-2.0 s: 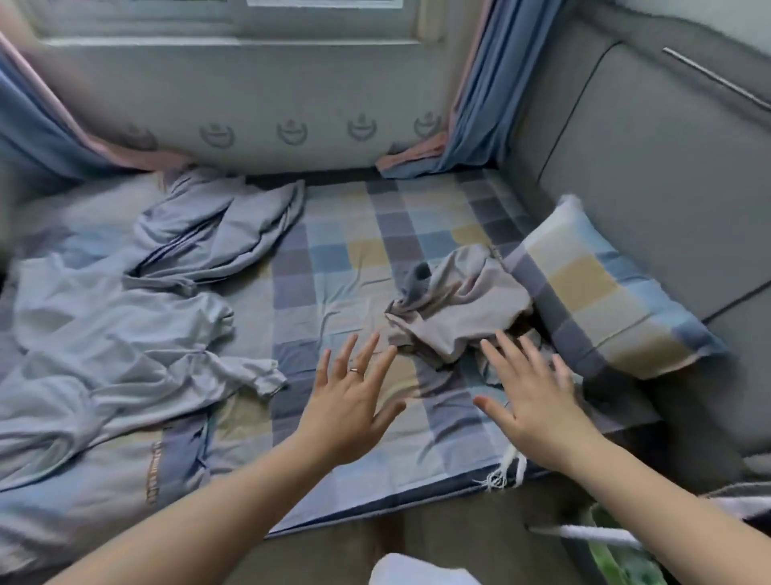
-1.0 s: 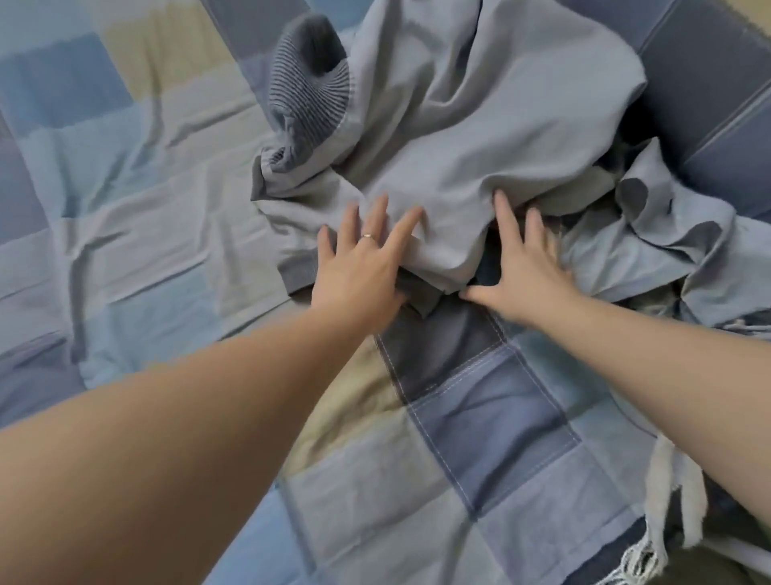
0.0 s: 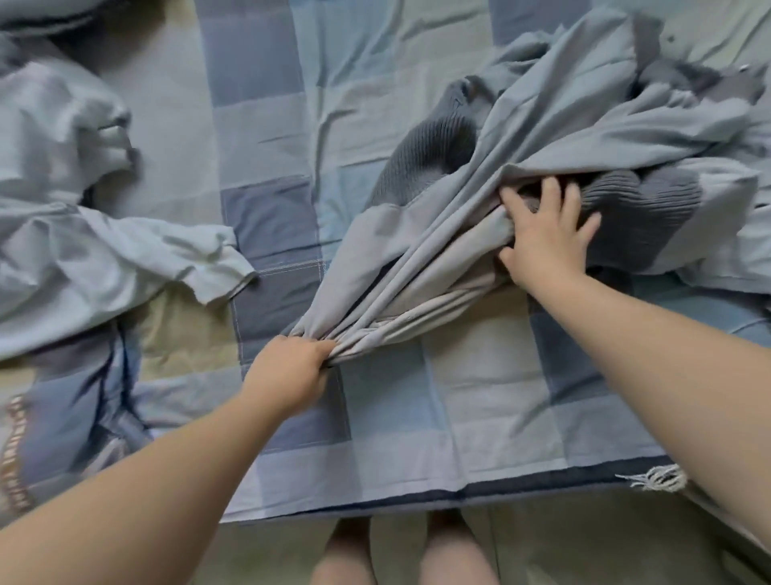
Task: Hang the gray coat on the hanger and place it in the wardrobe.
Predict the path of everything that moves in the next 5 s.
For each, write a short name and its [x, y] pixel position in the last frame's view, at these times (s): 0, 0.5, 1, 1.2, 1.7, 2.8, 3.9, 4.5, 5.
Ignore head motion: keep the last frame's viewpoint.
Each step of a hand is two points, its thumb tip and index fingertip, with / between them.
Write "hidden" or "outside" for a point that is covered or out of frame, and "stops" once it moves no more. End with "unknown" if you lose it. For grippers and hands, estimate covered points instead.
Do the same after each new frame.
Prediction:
gray coat with knit sleeve panels: [530, 181] [415, 239] [227, 296] [40, 433] hidden hidden hidden hidden hidden
left hand: [321, 366]/[325, 365] [218, 386]/[210, 341] [187, 422]/[190, 423] outside unknown
right hand: [505, 253]/[511, 198] [350, 294]/[349, 300] [48, 318]/[31, 333] outside unknown

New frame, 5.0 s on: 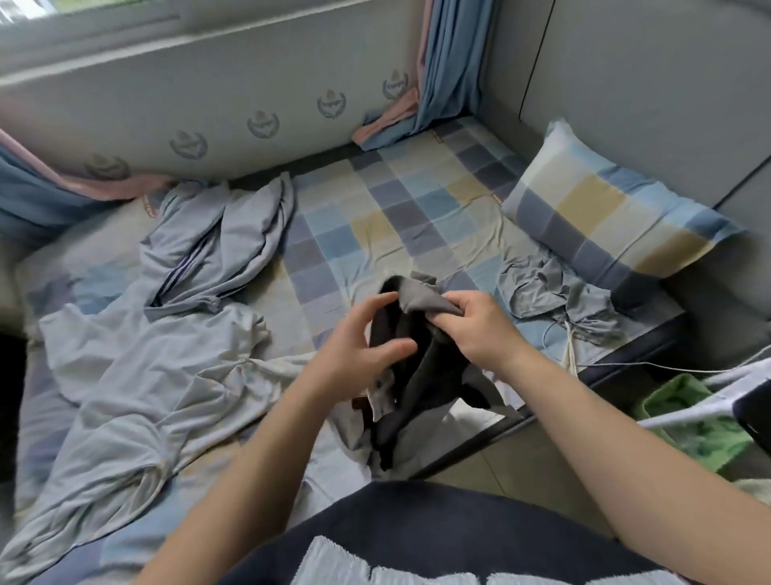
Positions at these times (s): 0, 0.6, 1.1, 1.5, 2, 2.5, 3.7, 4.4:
gray coat with knit sleeve panels: [424, 368] [397, 365] [387, 364] [414, 368] [411, 347] [392, 383] [428, 345] [415, 365]
left hand: [413, 345]/[399, 296] [372, 291]/[385, 290] [318, 257]/[337, 255] [374, 283]/[376, 287] [402, 312]/[406, 330] [381, 292]/[384, 303] [435, 353]/[415, 326] [394, 312]/[402, 308]
right hand: [429, 313]/[438, 329] [430, 413]/[435, 349] [454, 375]/[451, 376] [461, 290]/[439, 287] [440, 248]/[432, 241] [405, 403]/[398, 371] [436, 282]/[427, 285] [429, 386]/[435, 373]

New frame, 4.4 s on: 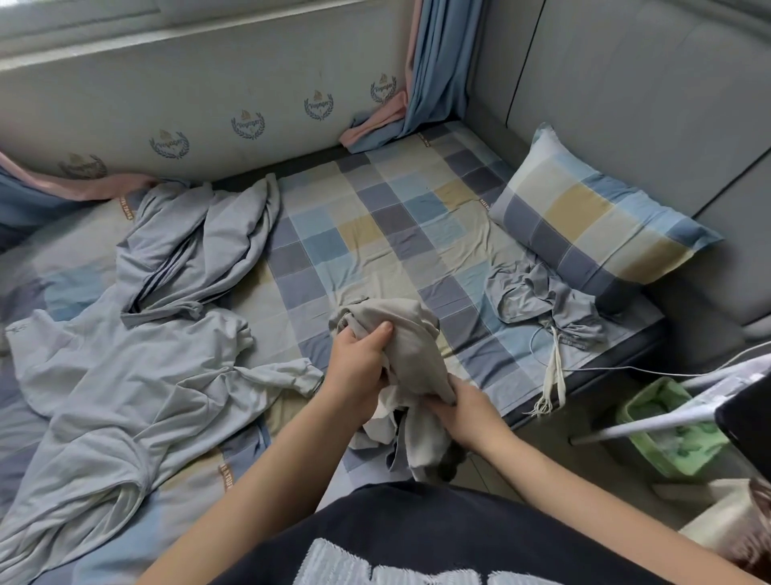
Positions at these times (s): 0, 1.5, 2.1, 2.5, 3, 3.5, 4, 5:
gray coat with knit sleeve panels: [407, 380] [412, 362] [408, 385] [407, 368] [448, 388] [477, 415] [489, 474] hidden
left hand: [386, 326]/[394, 321] [375, 317]/[375, 331] [383, 335]/[408, 351] [383, 310]/[411, 326] [431, 352]/[418, 312] [440, 342]/[452, 354] [495, 447]/[516, 414] unknown
right hand: [421, 400]/[427, 386] [504, 310]/[472, 304] [433, 337]/[440, 319] [419, 409]/[417, 397] [468, 302]/[460, 312] [485, 374]/[495, 331] [642, 503]/[618, 457] unknown

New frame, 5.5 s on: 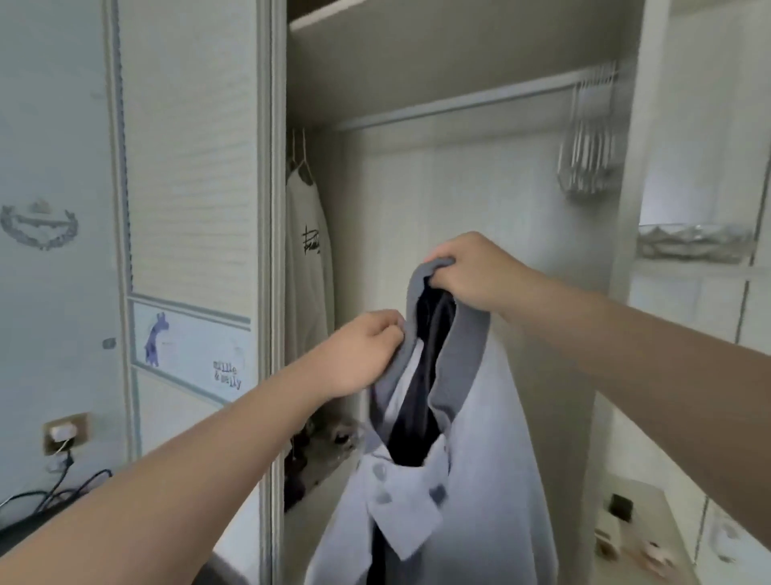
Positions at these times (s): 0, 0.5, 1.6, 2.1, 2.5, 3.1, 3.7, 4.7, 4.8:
gray coat with knit sleeve panels: [440, 464] [432, 370] [425, 315] [418, 286] [400, 270] [400, 260] [418, 271] [458, 467] [494, 534]
white wire hanger: hidden hidden hidden hidden hidden [556, 150] [519, 118] outside outside
left hand: [404, 323]/[402, 351] [371, 244]/[385, 244] [382, 222]/[374, 220] [361, 186]/[361, 192] [404, 172]/[411, 176] [392, 167]/[398, 173] [407, 146]/[407, 157] [467, 232]/[460, 254] [488, 266]/[485, 291]
right hand: [440, 283]/[441, 289] [474, 247]/[464, 252] [445, 201]/[448, 200] [500, 181]/[481, 190] [530, 135]/[531, 116] [576, 110]/[578, 106] [559, 101]/[550, 117] outside unknown

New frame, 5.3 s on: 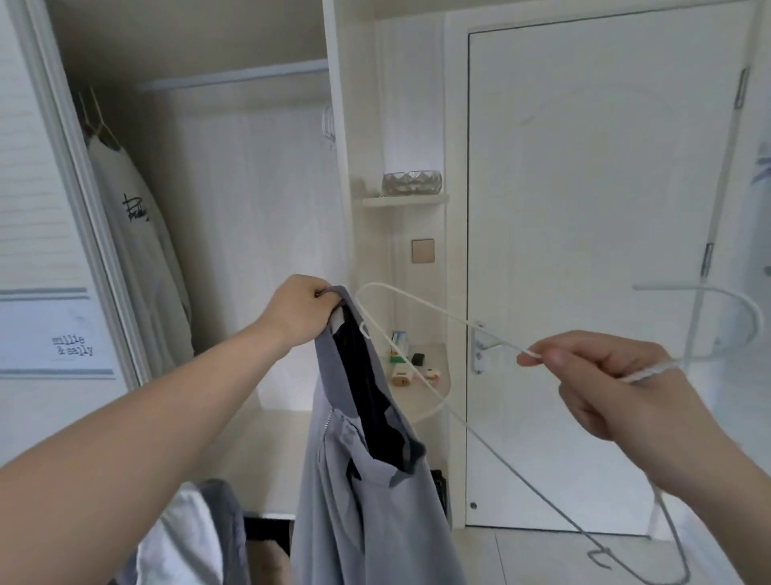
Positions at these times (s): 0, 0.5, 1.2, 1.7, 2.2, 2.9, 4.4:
gray coat with knit sleeve panels: [367, 470] [444, 534] [466, 576] outside outside outside outside
white wire hanger: [542, 422] [589, 509] [587, 538] outside outside outside outside
left hand: [329, 294]/[321, 314] [432, 331]/[424, 350] [521, 425]/[515, 405] [490, 531]/[473, 527] outside outside outside
right hand: [550, 357]/[522, 356] [536, 438]/[532, 461] [570, 417]/[573, 462] [591, 512]/[564, 511] outside outside outside

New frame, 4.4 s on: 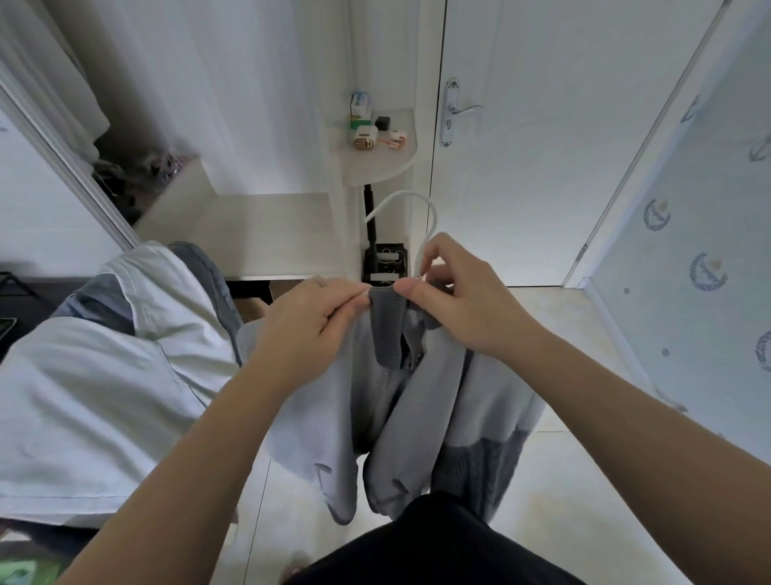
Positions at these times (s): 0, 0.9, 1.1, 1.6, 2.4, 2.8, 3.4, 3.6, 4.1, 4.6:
gray coat with knit sleeve panels: [398, 404] [388, 377] [383, 354] [401, 368] [388, 347] [365, 307] [232, 150] [194, 110] outside outside
white wire hanger: [412, 296] [429, 290] [430, 275] [411, 268] [378, 224] [332, 171] outside outside outside outside
left hand: [362, 295]/[376, 293] [325, 260]/[335, 260] [282, 231]/[298, 223] [346, 267]/[354, 266] [305, 233]/[311, 233] [285, 177]/[287, 175] [195, 52]/[196, 42] [164, 24]/[159, 25] outside outside
right hand: [396, 281]/[422, 285] [439, 285]/[444, 305] [446, 271]/[450, 294] [414, 252]/[420, 277] [472, 283]/[486, 300] [420, 229]/[425, 239] [251, 42]/[258, 58] outside outside outside

